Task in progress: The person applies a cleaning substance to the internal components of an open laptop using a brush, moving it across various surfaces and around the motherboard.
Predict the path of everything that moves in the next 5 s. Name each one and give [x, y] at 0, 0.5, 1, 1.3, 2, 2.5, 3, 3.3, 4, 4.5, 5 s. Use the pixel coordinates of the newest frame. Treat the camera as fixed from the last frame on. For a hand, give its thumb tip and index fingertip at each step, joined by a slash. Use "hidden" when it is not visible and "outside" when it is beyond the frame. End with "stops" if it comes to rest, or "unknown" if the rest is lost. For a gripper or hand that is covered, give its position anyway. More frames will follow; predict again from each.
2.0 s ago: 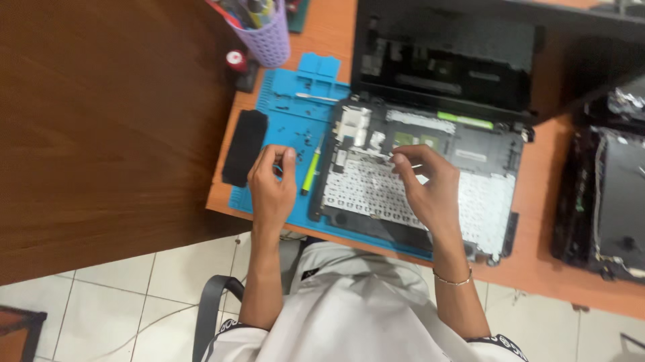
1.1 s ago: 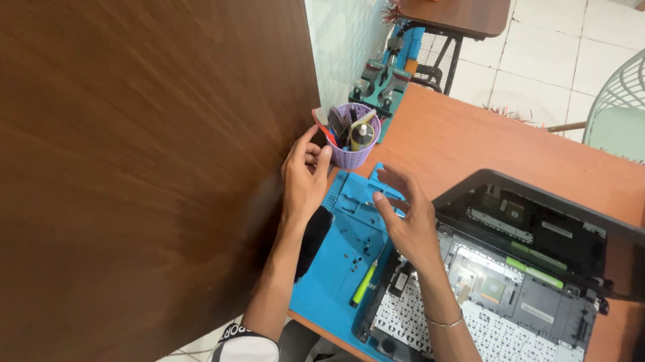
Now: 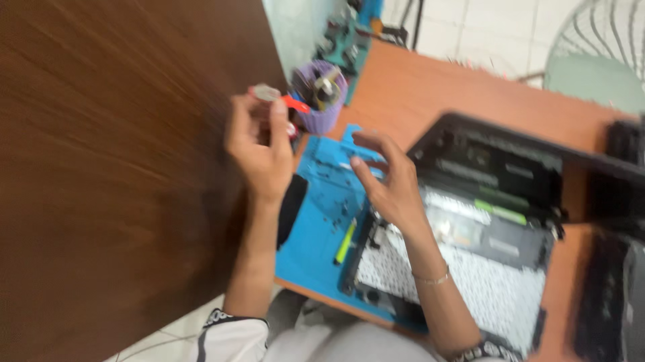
red toothbrush: [287, 102] [337, 191] [355, 191] [373, 189] [380, 183] [389, 185] [398, 191] stops
left hand: [278, 100]/[275, 95] [345, 193]/[342, 186] [354, 200]/[360, 181] [367, 194]/[374, 184] [367, 194]/[378, 184] [379, 194]/[391, 184] [390, 196]/[403, 184] [386, 194]/[396, 185] [389, 196]/[392, 195] [388, 192]/[393, 188] [390, 195]/[392, 195]
right hand: [354, 158]/[357, 134] [398, 211]/[406, 187] [412, 231]/[433, 195] [414, 230]/[435, 195] stops

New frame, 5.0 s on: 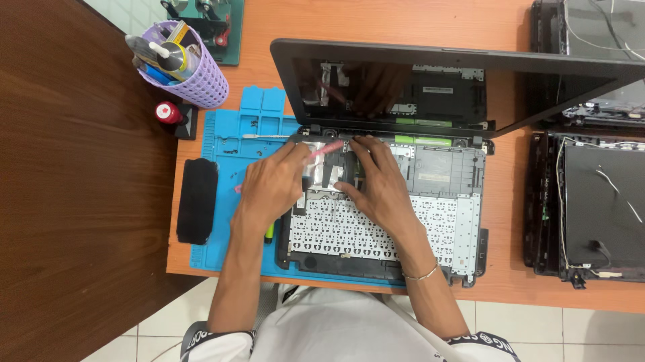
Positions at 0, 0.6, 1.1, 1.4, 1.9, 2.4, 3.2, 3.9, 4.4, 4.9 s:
red toothbrush: [306, 157] [308, 150] [311, 153] [307, 163] [306, 161] [304, 174] [301, 163] [302, 163] [301, 166] [306, 165]
left hand: [298, 161]/[301, 160] [302, 156]/[304, 151] [309, 155]/[311, 148] [304, 164]/[305, 159] [301, 164]/[305, 155] [298, 176]/[302, 171] [295, 165]/[302, 156] [296, 165]/[302, 158] [297, 168]/[298, 165] [300, 167]/[310, 158]

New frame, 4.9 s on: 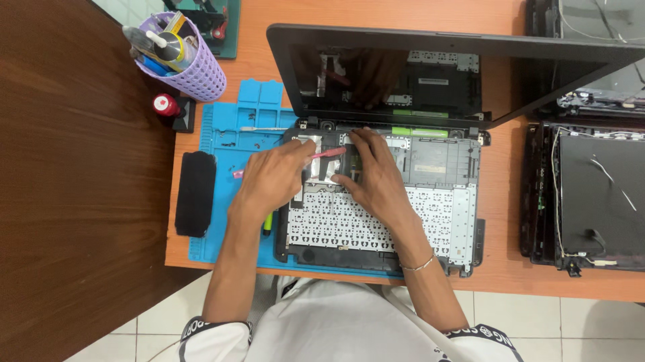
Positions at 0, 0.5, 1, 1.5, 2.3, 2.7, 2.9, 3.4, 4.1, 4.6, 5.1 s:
red toothbrush: [305, 158] [308, 164] [307, 164] [303, 146] [305, 146] [304, 142] [304, 141] [299, 146] [300, 143] [302, 142] [287, 141]
left hand: [299, 159]/[309, 150] [301, 166]/[313, 156] [293, 171]/[315, 151] [289, 159]/[305, 133] [294, 156]/[306, 137] [290, 156]/[304, 128] [293, 153]/[304, 129] [285, 155]/[296, 136] [286, 155]/[299, 135] [291, 155]/[302, 131] [275, 147]/[287, 134]

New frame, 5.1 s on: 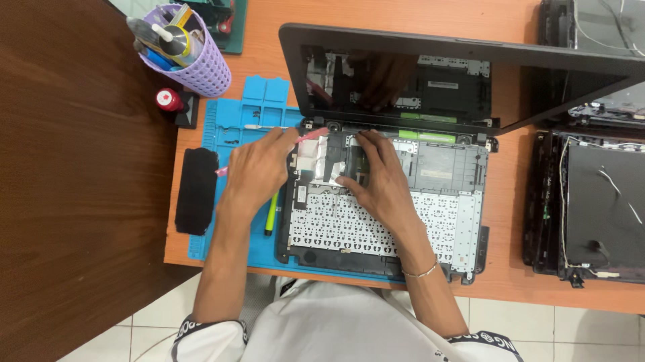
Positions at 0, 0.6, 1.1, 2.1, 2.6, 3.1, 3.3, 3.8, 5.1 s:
red toothbrush: [292, 142] [292, 148] [299, 149] [303, 160] [307, 162] [307, 155] [309, 149] [301, 162] [291, 174]
left hand: [280, 147]/[292, 134] [286, 153]/[298, 134] [291, 157]/[304, 138] [292, 166]/[305, 153] [298, 164]/[312, 151] [298, 159]/[310, 150] [302, 153]/[307, 145] [300, 163]/[300, 161] [295, 173]/[294, 172]
right hand: [338, 182]/[360, 136] [339, 185]/[358, 138] [338, 184]/[360, 138] [338, 185]/[360, 139] [339, 185]/[360, 138] [339, 185]/[360, 138] [339, 185]/[360, 139] [339, 185]/[360, 139] [336, 191]/[337, 163]

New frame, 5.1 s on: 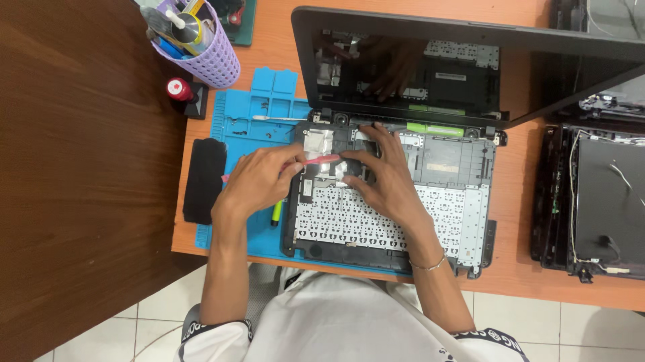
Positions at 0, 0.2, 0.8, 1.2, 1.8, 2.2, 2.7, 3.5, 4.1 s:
red toothbrush: [297, 164] [287, 163] [281, 154] [287, 175] [245, 176] [224, 167] [205, 155] [208, 130] [214, 146]
small silver metal plate: [341, 169] [341, 169] [342, 173] [322, 187] [284, 183] [264, 178] [248, 161] [242, 142] [246, 140]
left hand: [301, 163]/[301, 161] [293, 163]/[292, 161] [289, 162]/[283, 161] [308, 188]/[303, 186] [266, 189]/[267, 191] [241, 179]/[246, 182] [226, 165]/[226, 167] [216, 137]/[212, 138] [210, 155]/[215, 138]
right hand: [342, 182]/[343, 155] [344, 184]/[345, 159] [350, 165]/[352, 160] [330, 171]/[334, 169] [290, 177]/[293, 172] [269, 171]/[274, 177] [253, 159]/[257, 159] [254, 155]/[245, 143] [251, 156]/[244, 139]

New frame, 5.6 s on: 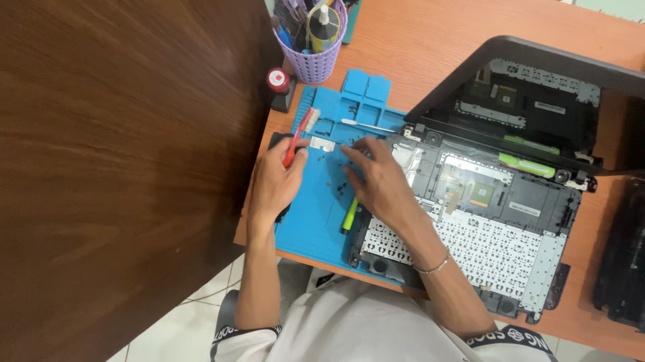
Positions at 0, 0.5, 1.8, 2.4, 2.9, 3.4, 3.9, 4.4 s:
red toothbrush: [296, 139] [332, 174] [419, 207] [419, 205] [419, 203] [422, 208] [403, 202] [411, 181]
left hand: [305, 150]/[307, 142] [330, 182]/[325, 172] [418, 208]/[408, 206] [418, 204]/[412, 201] [420, 201]/[411, 199] [425, 207]/[416, 204] [407, 201]/[395, 198] [415, 179]/[403, 179]
right hand: [349, 173]/[342, 148] [418, 196]/[427, 159] [465, 219]/[472, 181] [461, 222]/[471, 181] stops

